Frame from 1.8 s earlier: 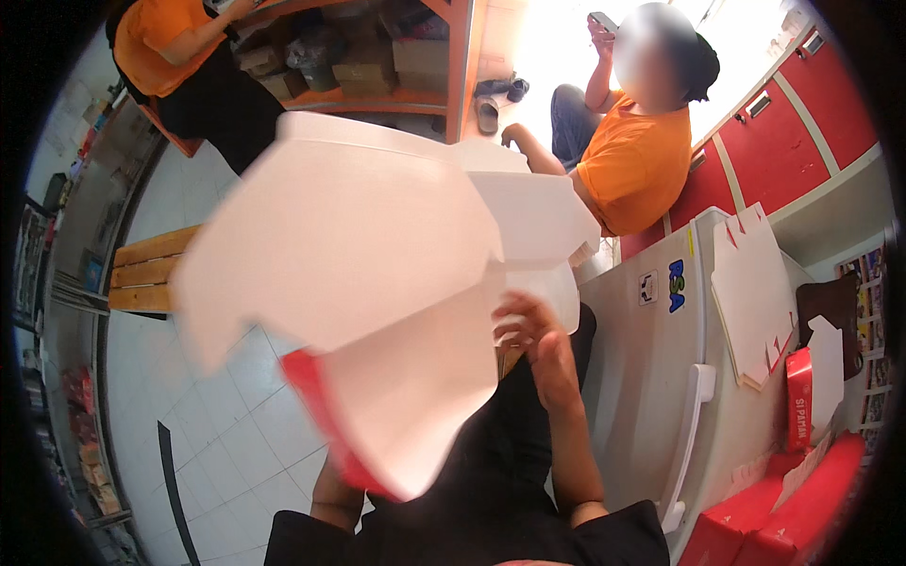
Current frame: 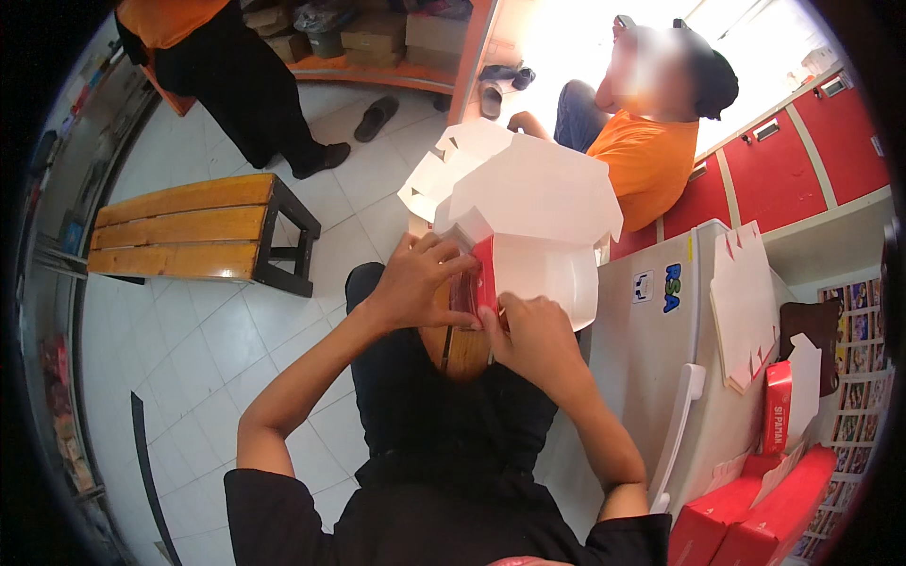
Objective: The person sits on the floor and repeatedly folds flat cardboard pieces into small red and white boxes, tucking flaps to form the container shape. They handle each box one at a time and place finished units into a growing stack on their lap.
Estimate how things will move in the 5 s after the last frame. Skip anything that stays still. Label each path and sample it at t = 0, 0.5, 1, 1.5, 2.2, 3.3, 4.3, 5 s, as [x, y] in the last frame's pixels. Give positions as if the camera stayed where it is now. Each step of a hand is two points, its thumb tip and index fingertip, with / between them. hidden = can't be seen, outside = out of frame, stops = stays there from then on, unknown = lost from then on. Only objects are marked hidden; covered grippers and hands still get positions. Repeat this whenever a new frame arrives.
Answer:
red and white cardboard box: [535, 243] [531, 240] [517, 234] [526, 242] [522, 238] stops
left hand: [476, 318]/[470, 277] [478, 324]/[474, 251] [493, 320]/[472, 238] [491, 324]/[473, 252] [493, 311]/[476, 248] [431, 181]/[421, 180] [425, 165]/[422, 162] [444, 184]/[442, 176]
right hand: [491, 308]/[507, 313] [486, 271]/[496, 270] [522, 239]/[530, 246] [590, 246]/[582, 247] [590, 245]/[581, 247] [557, 319]/[546, 325] [549, 322]/[545, 323] [547, 320]/[543, 320]

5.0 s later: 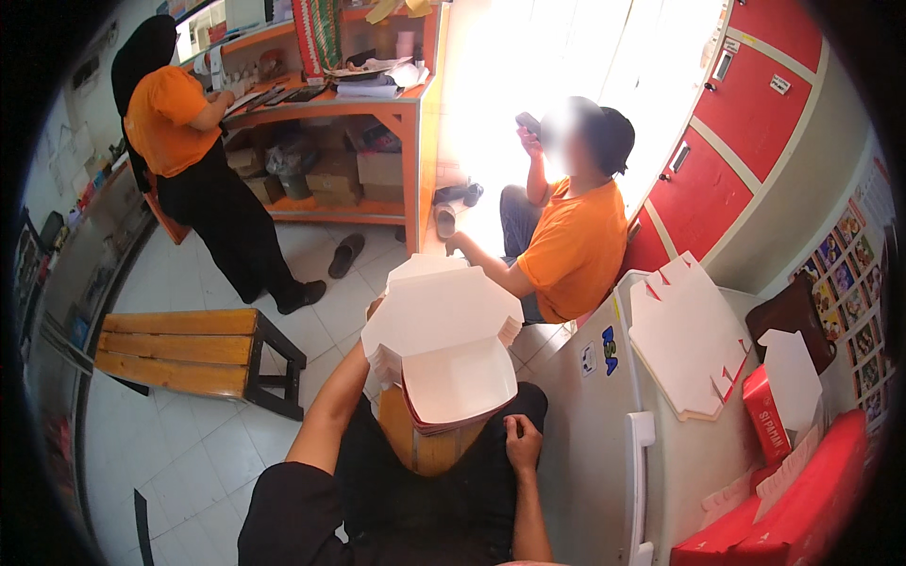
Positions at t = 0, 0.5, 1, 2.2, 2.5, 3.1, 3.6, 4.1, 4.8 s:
red and white cardboard box: hidden [424, 256] [274, 304] [263, 421] [276, 393] [267, 402] [303, 417] [319, 471] [292, 461]
left hand: [403, 314]/[400, 307] [393, 292]/[390, 280] [244, 370]/[236, 354] [260, 418]/[262, 412] [261, 415]/[263, 403] [268, 417]/[279, 398] [290, 443]/[301, 438] [293, 461]/[285, 433] [254, 455]/[257, 429]
right hand: [511, 419]/[509, 419] [510, 417]/[508, 420] [431, 454]/[435, 442] [301, 450]/[289, 426] [309, 449]/[291, 426] [312, 435]/[298, 407] [314, 413]/[302, 395] [319, 463]/[312, 449] [303, 484]/[299, 435]

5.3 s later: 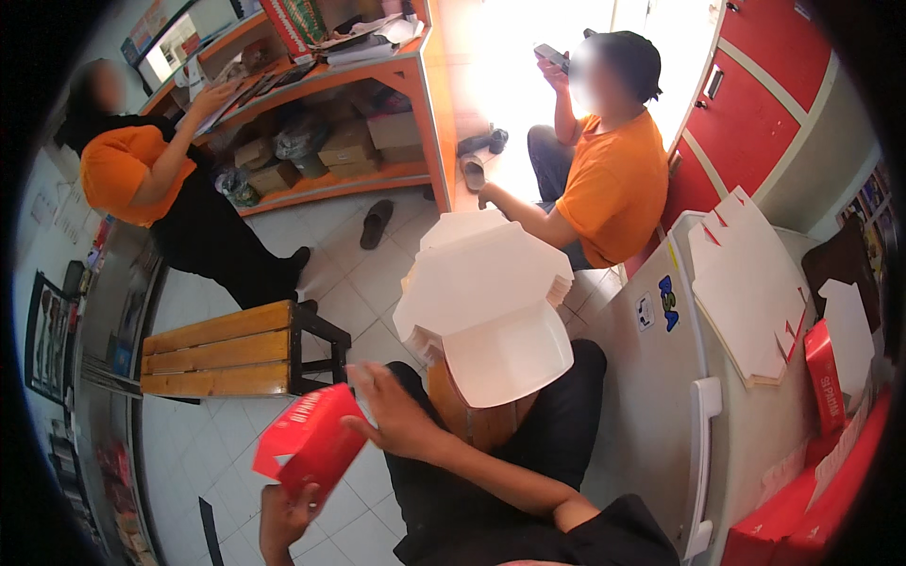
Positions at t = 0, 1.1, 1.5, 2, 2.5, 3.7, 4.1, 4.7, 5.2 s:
red and white cardboard box: [311, 441] [378, 482] [304, 402] [276, 386] [291, 387] [411, 436] [444, 361] [505, 310] [506, 307]
left hand: [318, 488]/[316, 485] [345, 474]/[359, 481] [279, 438]/[283, 421] [272, 422]/[269, 393] [285, 425]/[298, 387] [439, 443]/[431, 389] [458, 436]/[451, 382] [472, 406]/[461, 394] [473, 409]/[465, 402]
right hand: [345, 413]/[345, 382] [349, 455]/[337, 449] [352, 473]/[330, 462] [323, 435]/[300, 405] [326, 427]/[307, 398] [460, 371]/[472, 340] [498, 381]/[511, 375] [572, 323]/[582, 304] [578, 318]/[586, 298]

